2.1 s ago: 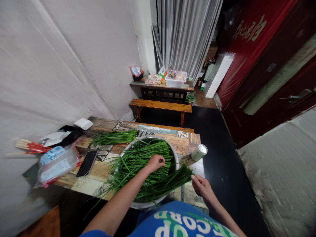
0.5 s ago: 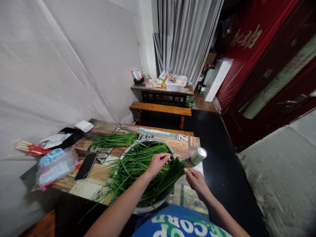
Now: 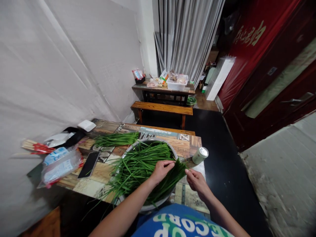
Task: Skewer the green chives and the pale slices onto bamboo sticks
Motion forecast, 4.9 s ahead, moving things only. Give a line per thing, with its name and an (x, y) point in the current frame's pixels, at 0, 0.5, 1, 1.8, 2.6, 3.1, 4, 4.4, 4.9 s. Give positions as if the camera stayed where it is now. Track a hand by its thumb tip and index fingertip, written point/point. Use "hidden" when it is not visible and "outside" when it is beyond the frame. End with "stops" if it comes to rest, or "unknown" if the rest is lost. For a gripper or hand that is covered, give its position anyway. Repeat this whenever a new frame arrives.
bamboo skewer of green chives: (174, 175) (177, 182) (176, 178) (175, 174) (175, 173) (176, 183) (176, 178) stops
left hand: (173, 164)/(175, 162) (163, 169)/(164, 169) (166, 160)/(169, 157) (174, 158)/(174, 157) (174, 158)/(175, 156) (163, 160)/(165, 159) (172, 162)/(174, 159) (174, 160)/(175, 158) (175, 160)/(177, 160)
right hand: (186, 169)/(190, 178) (193, 179)/(198, 189) (190, 173)/(195, 182) (188, 169)/(192, 178) (188, 168)/(192, 178) (192, 180)/(197, 189) (190, 174)/(195, 184) (189, 173)/(194, 182) (189, 172)/(194, 181)

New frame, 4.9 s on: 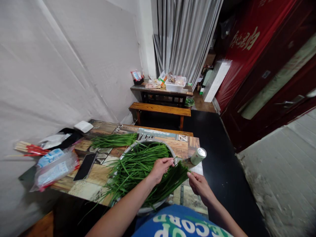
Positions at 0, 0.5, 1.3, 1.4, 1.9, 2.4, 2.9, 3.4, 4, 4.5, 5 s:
bamboo skewer of green chives: (174, 176) (175, 176) (177, 183) (178, 183) (178, 182) (176, 177) (173, 174) (173, 175) (177, 182) (178, 180) (177, 179)
left hand: (174, 160)/(176, 161) (175, 160)/(177, 162) (165, 167)/(165, 168) (165, 167)/(165, 168) (165, 165)/(166, 165) (166, 158)/(169, 156) (171, 160)/(173, 157) (173, 161)/(174, 158) (162, 163)/(164, 162) (164, 164)/(165, 164) (161, 163)/(163, 162)
right hand: (188, 173)/(193, 182) (189, 172)/(194, 182) (193, 179)/(197, 189) (193, 179)/(197, 189) (193, 179)/(197, 188) (190, 173)/(195, 182) (187, 170)/(192, 179) (186, 170)/(192, 180) (192, 179)/(197, 188) (192, 177)/(197, 187) (191, 176)/(195, 185)

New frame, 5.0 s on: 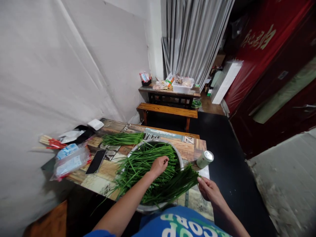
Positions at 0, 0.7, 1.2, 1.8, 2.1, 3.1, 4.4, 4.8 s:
left hand: (167, 162)/(170, 162) (176, 159)/(177, 158) (159, 169)/(160, 168) (173, 160)/(174, 161) (176, 157)/(177, 156) (181, 160)/(181, 158) (182, 170)/(184, 164) (182, 170)/(181, 172)

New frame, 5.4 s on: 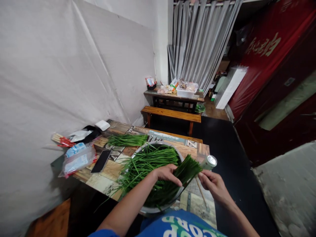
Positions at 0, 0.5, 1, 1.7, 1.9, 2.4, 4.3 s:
bamboo skewer of green chives: (184, 173) (182, 166) (179, 158) (177, 161) (177, 162) (178, 163) (178, 178)
left hand: (180, 188)/(183, 182) (166, 185)/(168, 184) (178, 179)/(184, 159) (179, 150)/(182, 149) (180, 151)/(180, 157) (180, 153)/(181, 158) (168, 150)/(169, 149)
right hand: (199, 173)/(203, 182) (198, 172)/(198, 176) (194, 163)/(198, 173) (194, 162)/(192, 167) (194, 163)/(191, 167) (192, 164)/(190, 168) (190, 183)/(189, 187)

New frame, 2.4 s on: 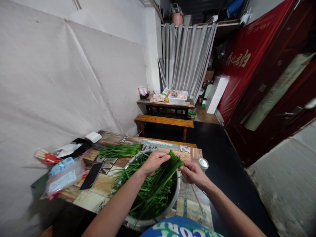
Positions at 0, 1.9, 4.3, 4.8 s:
bamboo skewer of green chives: (169, 167) (172, 184) (174, 180) (173, 181)
left hand: (170, 157)/(172, 162) (162, 157)/(163, 156) (176, 168)/(176, 168) (164, 160)/(165, 159)
right hand: (180, 166)/(179, 171) (184, 188)/(184, 193) (185, 179)/(182, 183) (184, 181)/(182, 185)

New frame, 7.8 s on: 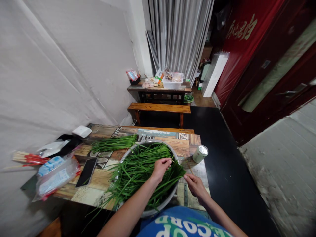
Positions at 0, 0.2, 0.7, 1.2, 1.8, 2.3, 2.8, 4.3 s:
left hand: (172, 161)/(172, 159) (172, 161)/(172, 160) (172, 161)/(172, 159) (171, 165)/(172, 161) (161, 150)/(163, 150) (165, 150)/(165, 151) (165, 150)/(166, 150) (175, 156)/(177, 156)

